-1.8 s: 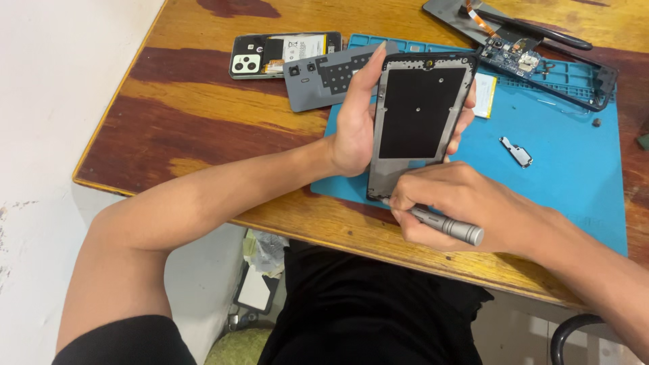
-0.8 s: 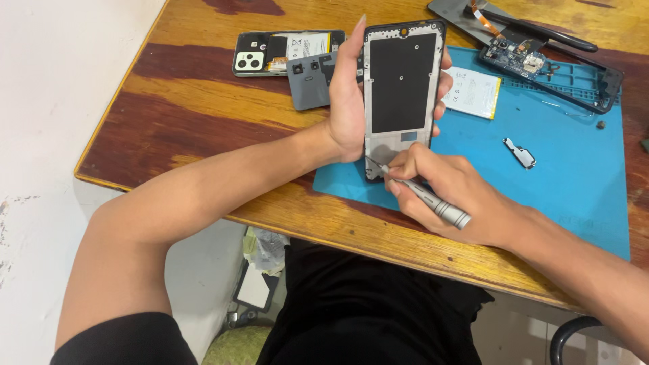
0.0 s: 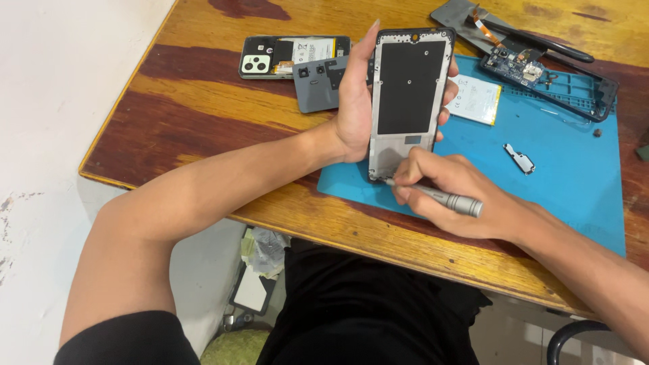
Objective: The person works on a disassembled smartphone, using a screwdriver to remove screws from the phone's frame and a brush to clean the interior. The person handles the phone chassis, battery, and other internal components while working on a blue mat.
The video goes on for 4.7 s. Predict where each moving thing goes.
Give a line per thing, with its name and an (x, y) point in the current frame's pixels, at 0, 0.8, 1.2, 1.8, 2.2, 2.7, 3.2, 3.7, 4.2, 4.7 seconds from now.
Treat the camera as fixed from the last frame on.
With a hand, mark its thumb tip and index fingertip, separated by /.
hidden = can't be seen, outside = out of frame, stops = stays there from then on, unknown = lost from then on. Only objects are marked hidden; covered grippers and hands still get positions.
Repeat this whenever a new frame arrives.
silver precision screwdriver: (436, 195) (435, 195) (435, 196) (436, 196) (438, 188) (435, 193) (436, 192) (433, 194) (438, 193) (431, 178)
left hand: (366, 25)/(454, 71) (366, 25)/(450, 76) (367, 26)/(452, 76) (367, 26)/(452, 78) (371, 26)/(454, 78) (372, 26)/(455, 80) (375, 28)/(457, 79) (378, 26)/(459, 80) (385, 19)/(462, 83) (372, 22)/(451, 71)
right hand: (404, 194)/(414, 189) (405, 194)/(411, 191) (405, 194)/(411, 192) (404, 199)/(416, 199) (404, 185)/(411, 186) (404, 191)/(415, 196) (403, 192)/(414, 196) (403, 193)/(413, 199) (404, 194)/(415, 198) (399, 171)/(404, 174)

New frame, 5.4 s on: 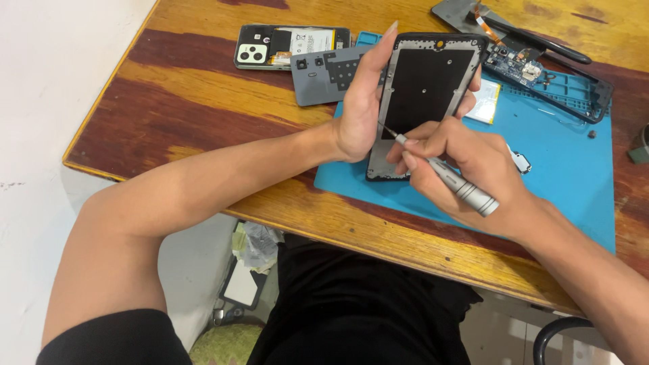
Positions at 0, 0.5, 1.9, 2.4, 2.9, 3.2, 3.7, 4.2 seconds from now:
black and silver phone chassis: (422, 106) (419, 106) (431, 130) (431, 130) (427, 118) (427, 115) (418, 108) (417, 107)
silver precision screwdriver: (444, 172) (427, 201) (488, 171) (475, 173) (455, 179) (450, 183) (437, 194) (433, 211)
left hand: (385, 32)/(466, 76) (381, 24)/(463, 87) (388, 77)/(417, 117) (386, 82)/(409, 124) (388, 56)/(468, 97) (384, 48)/(470, 99) (373, 32)/(461, 87) (371, 32)/(458, 85)
right hand: (409, 163)/(421, 156) (396, 200)/(401, 192) (444, 144)/(472, 134) (429, 149)/(460, 150) (418, 157)/(442, 168) (412, 174)/(428, 166) (407, 186)/(414, 181) (402, 209)/(408, 198)

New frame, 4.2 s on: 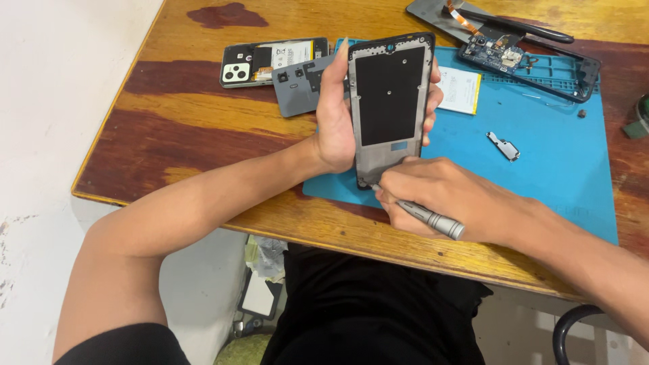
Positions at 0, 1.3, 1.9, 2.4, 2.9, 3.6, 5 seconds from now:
black and silver phone chassis: (390, 109) (407, 125) (411, 128) (407, 121) (408, 121) (414, 120) (405, 98)
silver precision screwdriver: (418, 212) (440, 154) (441, 166) (436, 183) (421, 210) (421, 201) (486, 101)
left hand: (335, 42)/(429, 83) (358, 82)/(403, 79) (367, 72)/(418, 110) (357, 53)/(452, 93) (357, 50)/(451, 94) (373, 48)/(461, 101) (377, 44)/(442, 39)
right hand: (388, 212)/(392, 201) (409, 144)/(413, 128) (407, 159)/(413, 141) (411, 186)/(405, 168) (395, 211)/(392, 202) (393, 206)/(384, 198) (463, 87)/(475, 45)

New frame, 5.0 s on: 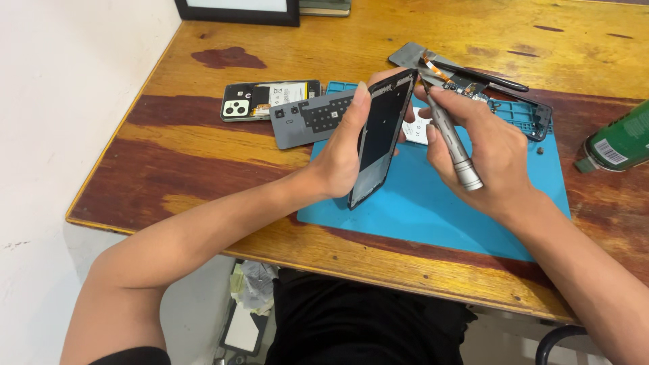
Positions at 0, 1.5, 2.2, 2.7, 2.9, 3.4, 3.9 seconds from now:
black and silver phone chassis: (382, 135) (376, 133) (377, 136) (380, 122) (364, 118) (370, 119) (373, 119)
silver precision screwdriver: (450, 139) (441, 179) (422, 152) (466, 148) (468, 134) (396, 186) (418, 206)
small dark circuit board: hidden (344, 199) (351, 205) (403, 190) (388, 185) stops
left hand: (358, 91)/(411, 87) (356, 79)/(403, 91) (363, 89)/(395, 101) (393, 98)/(370, 75) (371, 76)/(352, 63) (377, 83)/(356, 65) (375, 91)/(354, 60)
right hand: (431, 127)/(438, 94) (419, 155)/(418, 151) (412, 140)/(418, 124) (444, 107)/(434, 107) (441, 100)/(438, 111) (411, 200)/(389, 166) (439, 219)/(435, 194)

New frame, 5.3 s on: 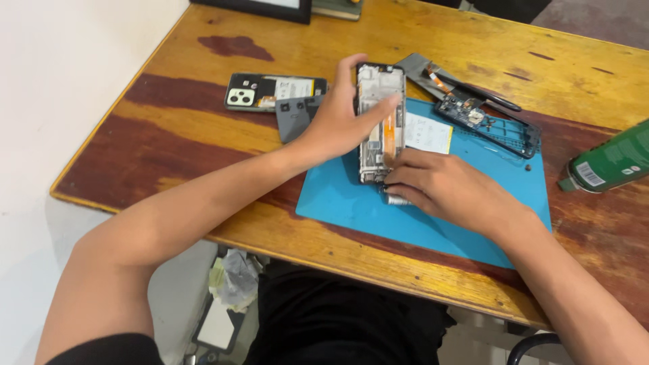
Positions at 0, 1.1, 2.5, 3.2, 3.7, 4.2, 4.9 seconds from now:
black and silver phone chassis: (381, 124) (395, 149) (371, 165) (371, 169) (371, 167) (423, 92) (366, 102)
silver precision screwdriver: (404, 200) (404, 200) (404, 200) (404, 200) (404, 200) (404, 200) (424, 152)
small dark circuit board: (385, 188) (441, 111) (422, 120) hidden hidden (416, 122) (416, 122)
left hand: (395, 101)/(368, 55) (413, 119)/(410, 105) (409, 127)/(397, 124) (403, 120)/(389, 119) (411, 142)/(395, 133) (421, 110)/(397, 49) (333, 23)/(405, 66)
right hand: (389, 197)/(389, 183) (449, 126)/(443, 110) (426, 137)/(441, 114) (420, 132)/(425, 134) (423, 128)/(415, 123) (445, 130)/(442, 121) (428, 164)/(441, 155)

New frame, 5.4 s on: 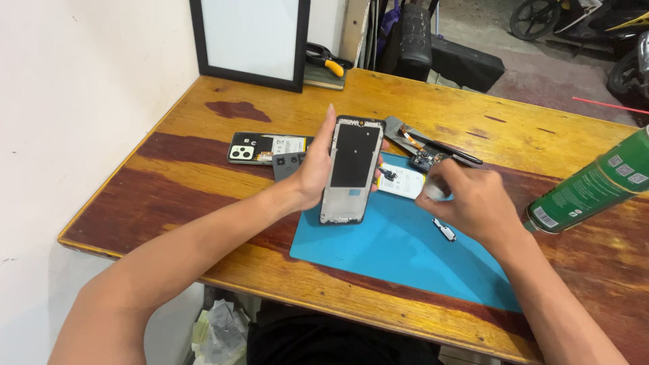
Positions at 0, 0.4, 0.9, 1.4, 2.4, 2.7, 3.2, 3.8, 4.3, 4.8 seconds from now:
black and silver phone chassis: (351, 170) (361, 181) (361, 183) (361, 183) (360, 185) (358, 185) (357, 185) (358, 186) (361, 189) (354, 176)
silver precision screwdriver: (436, 187) (432, 191) (419, 192) (420, 192) (420, 199) (418, 209) (418, 214) (418, 211) (414, 215) (427, 188)
left hand: (329, 106)/(385, 144) (344, 117)/(397, 144) (349, 125)/(400, 147) (349, 124)/(398, 142) (349, 132)/(388, 150) (348, 131)/(384, 152) (348, 130)/(387, 137) (367, 139)/(390, 133) (362, 145)/(389, 132) (358, 126)/(366, 124)
right hand: (423, 193)/(437, 178) (423, 177)/(422, 143) (406, 180)/(406, 151) (407, 180)/(406, 148) (406, 179)/(399, 155) (403, 191)/(389, 178) (400, 201)/(384, 198) (405, 200)/(383, 205) (397, 210)/(381, 222) (414, 180)/(393, 172)

